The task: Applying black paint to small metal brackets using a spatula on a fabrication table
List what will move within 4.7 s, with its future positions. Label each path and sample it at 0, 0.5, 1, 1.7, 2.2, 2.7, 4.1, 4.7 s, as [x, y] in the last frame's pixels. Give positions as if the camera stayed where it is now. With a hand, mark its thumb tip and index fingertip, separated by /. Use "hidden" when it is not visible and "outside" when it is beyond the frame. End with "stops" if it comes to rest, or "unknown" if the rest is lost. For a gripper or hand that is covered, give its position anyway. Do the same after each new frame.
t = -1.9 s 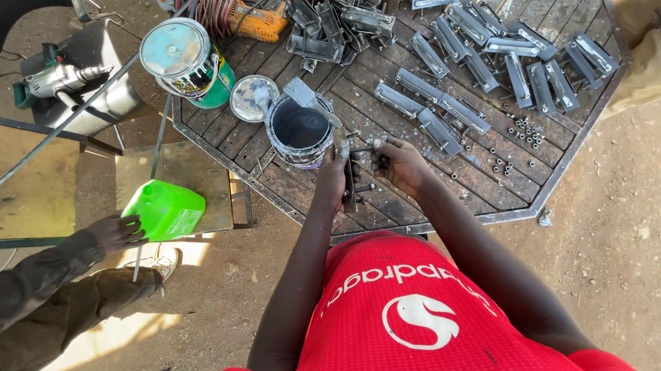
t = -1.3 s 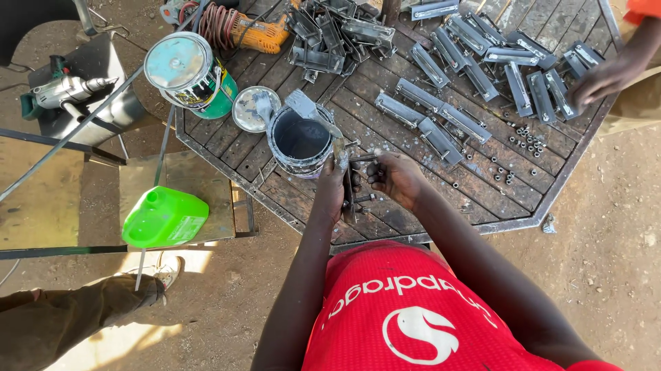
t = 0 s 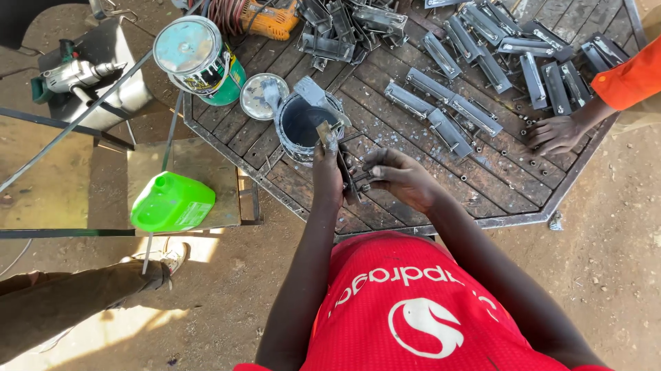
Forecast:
flat metal bracket plate: [342, 168] [345, 169] [345, 168] [341, 168] [340, 172] [333, 192] [354, 175] [359, 179]
left hand: [330, 137]/[336, 142] [334, 139]/[340, 141] [332, 139]/[338, 140] [329, 141]/[336, 141] [327, 148]/[332, 146] [317, 174]/[321, 168] [335, 156]/[331, 153] [338, 161]/[337, 156]
right hand: [374, 170]/[368, 160] [372, 176]/[369, 171] [373, 169]/[372, 170] [367, 167]/[367, 180] [370, 174]/[367, 181] [359, 195]/[360, 200] [387, 175]/[384, 169] [389, 159]/[387, 170]

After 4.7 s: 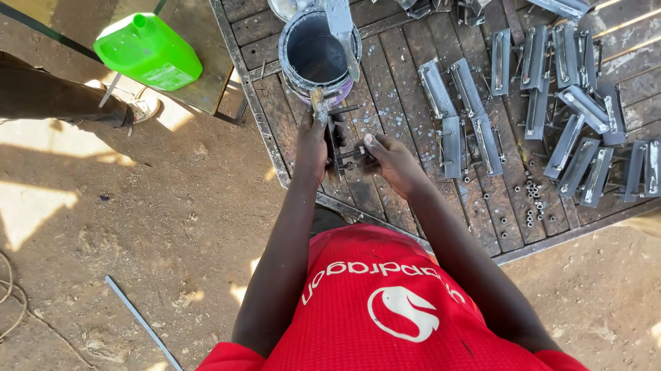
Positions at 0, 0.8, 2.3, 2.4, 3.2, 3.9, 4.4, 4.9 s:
flat metal bracket plate: [330, 139] [339, 128] [338, 139] [333, 138] [336, 140] [336, 142] [337, 139] [342, 138]
left hand: [319, 109]/[323, 103] [329, 97]/[332, 96] [316, 115]/[322, 116] [312, 112]/[320, 116] [314, 109]/[320, 118] [315, 114]/[320, 120] [311, 116]/[315, 117] [318, 109]/[322, 115]
right hand: [367, 138]/[360, 147] [376, 130]/[367, 139] [360, 150]/[366, 141] [368, 150]/[371, 142] [362, 151]/[366, 153] [361, 153]/[362, 147] [366, 148]/[366, 149] [368, 148]/[371, 148]

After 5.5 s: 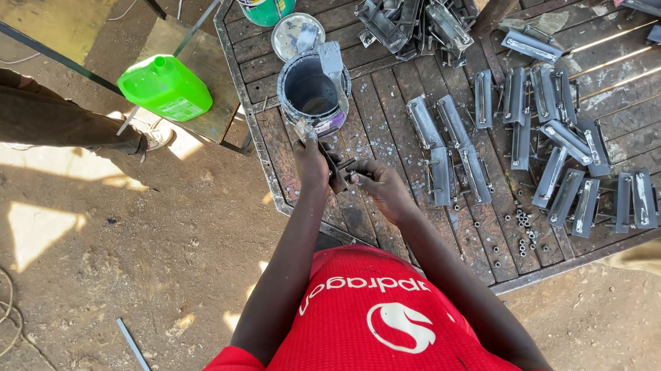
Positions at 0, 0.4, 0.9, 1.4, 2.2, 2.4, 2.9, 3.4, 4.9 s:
left hand: [308, 137]/[314, 142] [309, 139]/[315, 145] [310, 139]/[313, 141] [314, 138]/[319, 141] [309, 148]/[308, 145] [313, 146]/[314, 145] [312, 148]/[312, 149] [314, 142]/[316, 148] [320, 147]/[318, 151]
right hand: [347, 174]/[345, 168] [346, 176]/[347, 168] [349, 173]/[351, 173] [347, 176]/[349, 170] [352, 175]/[358, 173] [347, 180]/[347, 173] [353, 182]/[357, 173] [353, 175]/[354, 179] [358, 195]/[360, 180]

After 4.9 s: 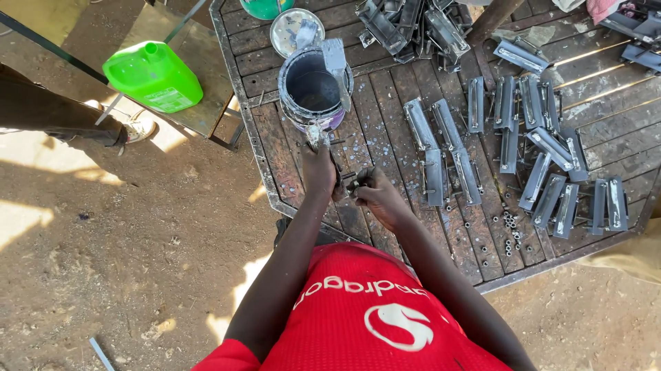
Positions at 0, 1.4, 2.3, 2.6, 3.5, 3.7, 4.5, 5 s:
flat metal bracket plate: [332, 167] [316, 182] [328, 175] [326, 174] [322, 190] [315, 199] [320, 184] [330, 187]
narrow metal strip with two bolts: hidden hidden [332, 170] [332, 169] [339, 193] [357, 199] [326, 181] [335, 183]
left hand: [321, 142]/[318, 147] [304, 157]/[289, 161] [318, 159]/[313, 157] [328, 164]/[322, 163] [327, 180]/[320, 177] [314, 182]/[309, 183] [321, 181]/[316, 178] [325, 182]/[322, 178]
right hand: [359, 192]/[361, 178] [361, 182]/[357, 184] [338, 182]/[347, 176] [337, 180]/[346, 172] [346, 208]/[342, 199] [351, 194]/[354, 185] [322, 206]/[333, 196] [330, 200]/[332, 190]

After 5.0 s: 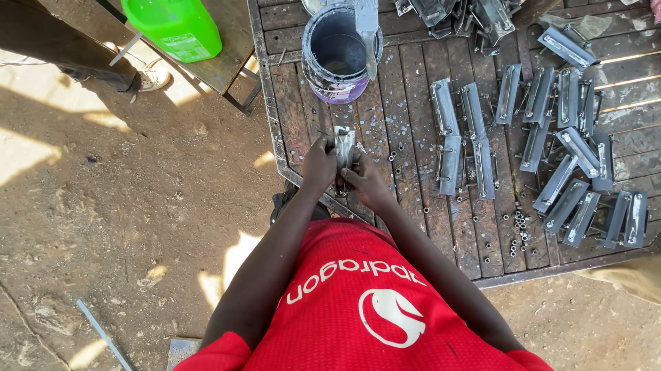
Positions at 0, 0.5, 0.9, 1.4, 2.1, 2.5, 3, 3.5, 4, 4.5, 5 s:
flat metal bracket plate: [344, 157] [349, 158] [346, 162] [352, 157] [321, 148] [319, 156] [353, 155] [367, 131] [305, 64] outside outside
narrow metal strip with two bolts: [349, 153] [358, 154] [354, 153] [360, 149] [357, 152] [352, 155] [359, 156] [365, 157] stops
gray paint-covered brush with long handle: [368, 33] [368, 33] [368, 33] [368, 33] [368, 33] [368, 33] [368, 33] [368, 33] [368, 33] [372, 8] [363, 1]
left hand: [339, 152]/[336, 147] [345, 164]/[345, 159] [341, 166]/[341, 160] [346, 163]/[348, 157] [315, 154]/[318, 154] [310, 152]/[313, 152] [330, 152]/[332, 156] [338, 135]/[337, 135] [277, 82]/[280, 89] [262, 10]/[264, 15] outside
right hand: [343, 169]/[346, 160] [362, 158]/[358, 155] [351, 160]/[354, 160] [353, 154]/[356, 152] [354, 150]/[350, 150] [350, 160]/[357, 147] [382, 133]/[384, 134] [405, 119]/[406, 125] [372, 75]/[391, 71] [373, 39]/[382, 21] outside

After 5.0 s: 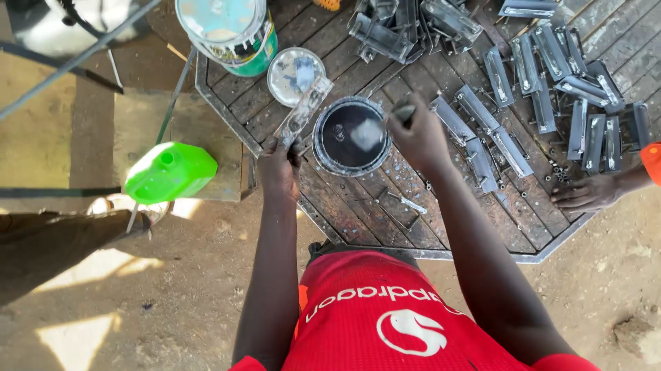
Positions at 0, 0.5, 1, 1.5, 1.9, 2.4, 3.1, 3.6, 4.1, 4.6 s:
flat metal bracket plate: [303, 113] [301, 110] [289, 120] [293, 120] [298, 122] [304, 124] [305, 128] [313, 122] [328, 134] [323, 143]
gray paint-covered brush with long handle: [381, 127] [347, 130] [346, 132] [350, 132] [336, 139] [376, 133] [364, 171] [402, 151] [393, 135] [381, 129]
left hand: [287, 136]/[289, 137] [285, 131]/[287, 133] [271, 144]/[272, 141] [278, 142]/[277, 139] [278, 143]/[278, 140] [286, 141]/[285, 137] [284, 147]/[283, 143] [291, 144]/[290, 140] [299, 149]/[299, 146] [297, 151]/[296, 148]
right hand: [386, 124]/[393, 115] [341, 133]/[345, 128] [343, 130]/[343, 124] [347, 133]/[346, 124] [333, 141]/[333, 137] [387, 134]/[384, 122] [374, 185]/[370, 174] [416, 151]/[411, 161] [431, 128]/[420, 132] [411, 121]/[405, 124]

